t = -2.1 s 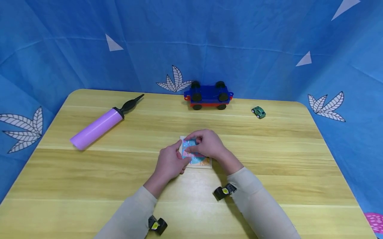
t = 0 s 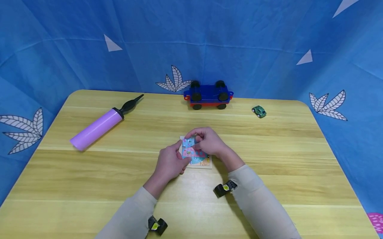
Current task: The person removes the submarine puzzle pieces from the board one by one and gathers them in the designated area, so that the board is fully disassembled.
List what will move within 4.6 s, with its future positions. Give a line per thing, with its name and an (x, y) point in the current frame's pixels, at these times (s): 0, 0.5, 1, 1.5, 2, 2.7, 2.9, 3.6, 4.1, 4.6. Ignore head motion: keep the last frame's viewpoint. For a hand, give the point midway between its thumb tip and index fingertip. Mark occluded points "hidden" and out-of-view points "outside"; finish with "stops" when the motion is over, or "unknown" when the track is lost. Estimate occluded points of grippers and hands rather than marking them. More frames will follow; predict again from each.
blue and pink corner puzzle piece: (187, 142) (187, 142) (187, 142) (187, 143) (187, 143) (193, 143) (199, 142) (216, 142) (224, 141) (226, 141)
right hand: (191, 143) (191, 143) (190, 144) (191, 144) (190, 144) (197, 143) (202, 142) (219, 143) (227, 142) (229, 141)

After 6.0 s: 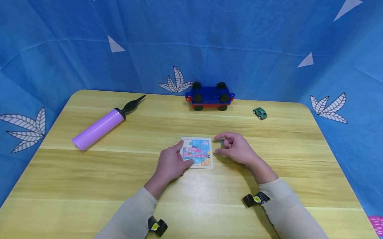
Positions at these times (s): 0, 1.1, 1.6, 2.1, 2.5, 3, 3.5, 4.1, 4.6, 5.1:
right hand: (216, 145) (200, 144) stops

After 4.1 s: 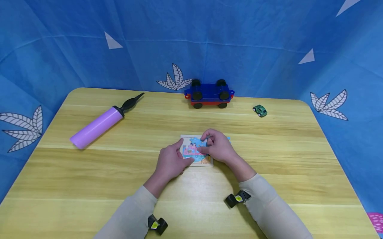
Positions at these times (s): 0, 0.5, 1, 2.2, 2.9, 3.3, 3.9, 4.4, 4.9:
blue edge puzzle piece: (196, 141) (196, 141) (196, 143) (231, 147) (241, 141) stops
right hand: (201, 144) (199, 144) (199, 145) (235, 148) (244, 142) (243, 141) (241, 141) (241, 141) (231, 143)

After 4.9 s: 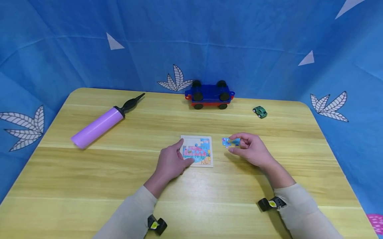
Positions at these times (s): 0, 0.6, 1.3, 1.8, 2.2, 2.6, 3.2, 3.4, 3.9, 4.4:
right hand: (230, 144) (212, 144) (208, 144) stops

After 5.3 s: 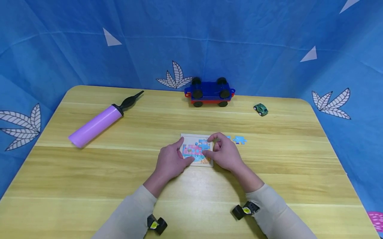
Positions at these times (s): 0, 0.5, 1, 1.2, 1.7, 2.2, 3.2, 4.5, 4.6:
light blue corner puzzle piece: (203, 143) (201, 145) (201, 146) (201, 146) (208, 151) (233, 157) (254, 144) (253, 141) (252, 141)
right hand: (207, 146) (205, 148) (202, 147) (202, 147) (211, 153) (235, 157) (257, 144) (254, 140) (254, 140)

